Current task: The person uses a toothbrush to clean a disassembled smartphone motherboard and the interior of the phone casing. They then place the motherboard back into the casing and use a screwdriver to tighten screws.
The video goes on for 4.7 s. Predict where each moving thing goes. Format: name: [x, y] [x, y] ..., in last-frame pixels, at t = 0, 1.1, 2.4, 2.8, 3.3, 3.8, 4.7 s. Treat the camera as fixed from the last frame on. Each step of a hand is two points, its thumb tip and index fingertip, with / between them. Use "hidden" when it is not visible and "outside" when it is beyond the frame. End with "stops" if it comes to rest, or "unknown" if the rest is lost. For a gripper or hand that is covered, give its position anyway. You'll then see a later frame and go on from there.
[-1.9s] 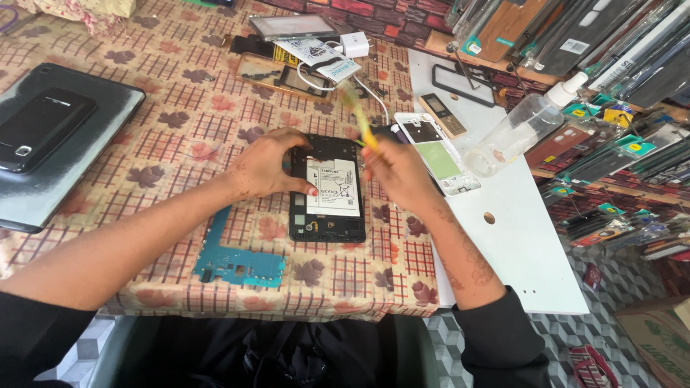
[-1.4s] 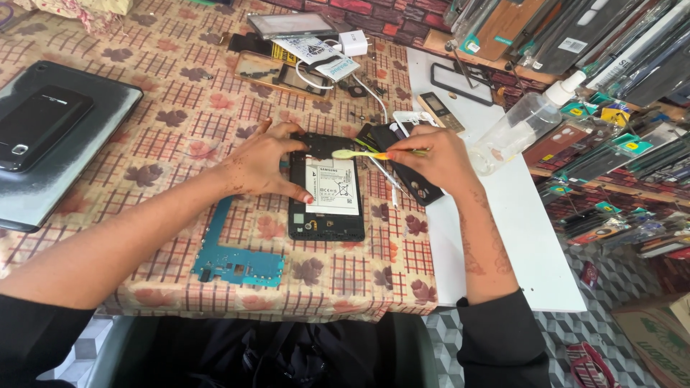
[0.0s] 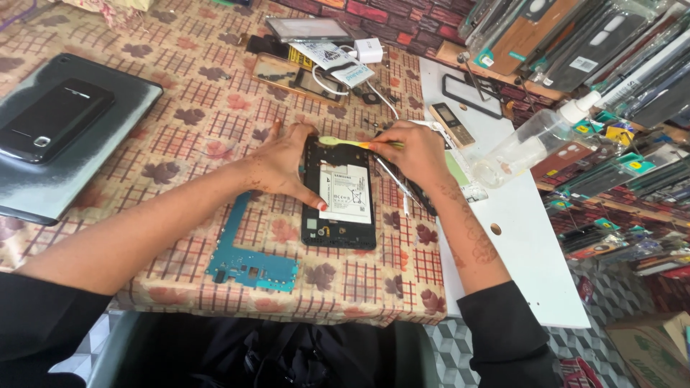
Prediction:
yellow-green toothbrush: [361, 144] [360, 147] [351, 140] [356, 138] [386, 143] [351, 142] [341, 153]
right hand: [370, 149]/[378, 144] [362, 151]/[371, 147] [357, 145]/[367, 141] [362, 143]/[373, 138] [389, 148]/[399, 143] [358, 150]/[372, 143] [345, 159]/[356, 151]

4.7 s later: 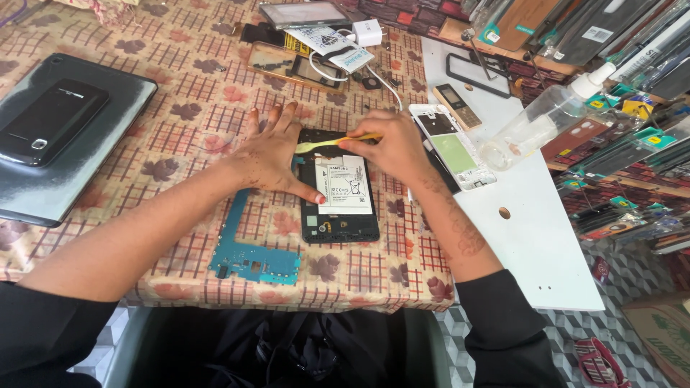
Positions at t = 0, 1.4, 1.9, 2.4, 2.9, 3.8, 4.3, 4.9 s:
yellow-green toothbrush: [339, 142] [381, 138] [368, 138] stops
pink floral phone case with yellowed inside: [294, 67] [294, 67] [301, 71] [304, 43] [289, 54] [273, 32] [271, 35] hidden
left hand: [316, 208]/[294, 124] [318, 174]/[309, 110] [262, 85]/[261, 59] [267, 13]/[261, 4] [247, 21]/[235, 28] [208, 21]/[207, 26] [217, 18]/[218, 23] outside/[160, 2]
right hand: [343, 149]/[354, 139] [387, 143]/[398, 136] [374, 144]/[385, 137] stops

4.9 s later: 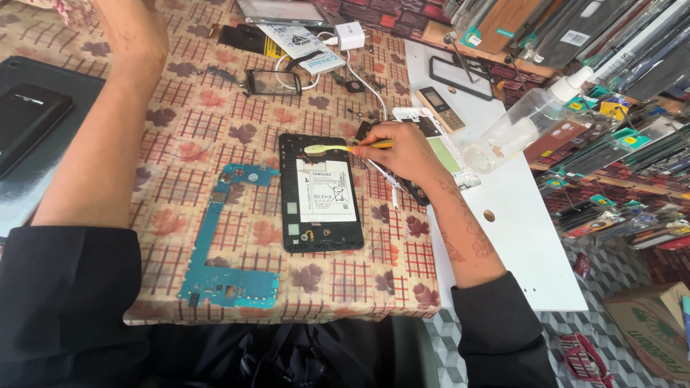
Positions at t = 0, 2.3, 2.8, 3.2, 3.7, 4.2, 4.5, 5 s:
yellow-green toothbrush: [348, 148] [349, 148] [348, 149] [349, 150] [348, 150] [380, 150] [334, 152] [379, 149]
right hand: [357, 155]/[366, 147] [357, 154]/[365, 148] [356, 155]/[364, 148] [356, 156]/[365, 148] [355, 156]/[364, 149] [385, 154]/[390, 147] [341, 159]/[351, 150] [384, 152]/[391, 144]

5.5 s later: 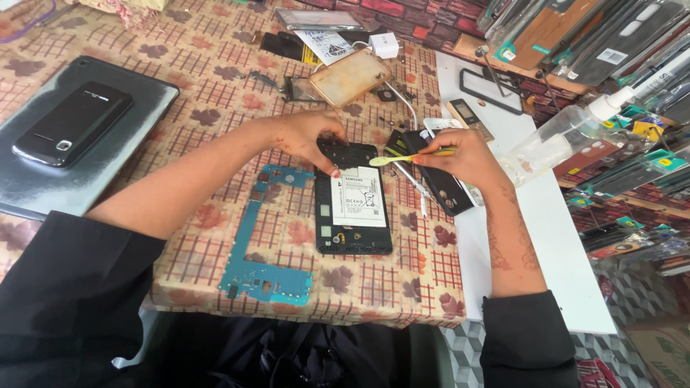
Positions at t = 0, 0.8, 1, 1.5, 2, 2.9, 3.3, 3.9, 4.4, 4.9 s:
yellow-green toothbrush: [411, 157] [416, 164] [416, 175] [419, 180] [415, 199] [377, 208] [363, 169] [358, 202] [355, 193] [354, 184]
left hand: [333, 179]/[342, 148] [332, 190]/[345, 144] [332, 190]/[344, 144] [331, 190]/[351, 148] [332, 190]/[350, 148] [332, 191]/[347, 149] [335, 175]/[344, 150] [245, 44]/[233, 20] [205, 12]/outside outside
right hand: [417, 161]/[422, 155] [425, 167]/[427, 161] [424, 179]/[425, 172] [426, 184]/[426, 177] [424, 202]/[421, 192] [386, 210]/[386, 199] [368, 176]/[376, 166] [368, 204]/[367, 194] [366, 200]/[370, 187] [365, 190]/[369, 179]

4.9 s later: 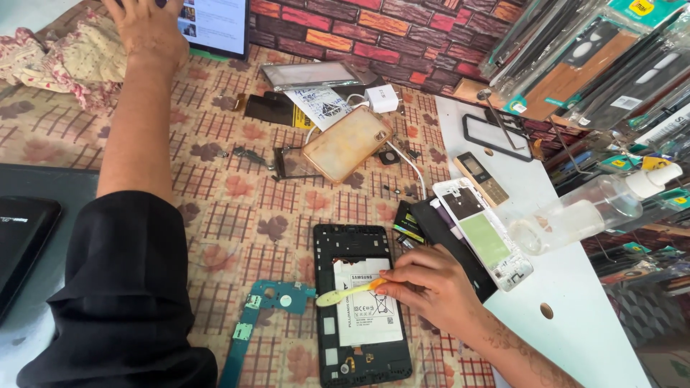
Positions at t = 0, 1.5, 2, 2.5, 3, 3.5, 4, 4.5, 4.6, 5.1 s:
yellow-green toothbrush: [368, 287] [370, 264] [369, 265] [368, 265] [369, 266] [383, 294] [392, 304] [395, 266] [398, 286] [395, 322]
left hand: [165, 38]/outside [170, 19]/outside [178, 20]/outside [183, 13]/outside [177, 10]/outside unknown
right hand: [380, 294]/[384, 280] [383, 273]/[389, 259] [384, 273]/[388, 260] [383, 274]/[389, 260] [385, 275]/[389, 261] [393, 295]/[395, 283] [408, 304]/[408, 292] [408, 277]/[418, 266] [409, 295]/[416, 285] [409, 327]/[413, 311]

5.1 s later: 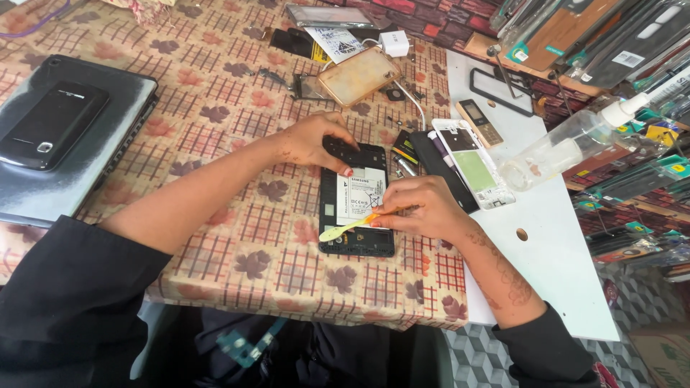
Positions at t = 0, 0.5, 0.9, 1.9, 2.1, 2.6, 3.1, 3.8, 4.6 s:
yellow-green toothbrush: [365, 220] [359, 225] [357, 225] [357, 226] [359, 226] [360, 226] [358, 226] [359, 234] [389, 237]
blue C-shaped motherboard: [250, 347] [240, 338] [235, 333] [311, 315] [267, 301] [252, 231] [249, 233] [257, 267] [261, 269]
left hand: [345, 176]/[352, 153] [340, 340]/[348, 340] [278, 357]/[283, 338] [247, 371]/[262, 368] [236, 203]/[254, 218] [251, 155]/[252, 158] [247, 165]/[268, 165] [286, 263]/[351, 180] [291, 263]/[344, 178]
right hand: [377, 224]/[381, 211] [372, 227]/[374, 214] [369, 229]/[370, 217] [370, 232]/[369, 218] [369, 232]/[371, 220] [372, 232]/[372, 219] [371, 233]/[371, 221] [371, 240]/[373, 226] [399, 241]/[402, 227]

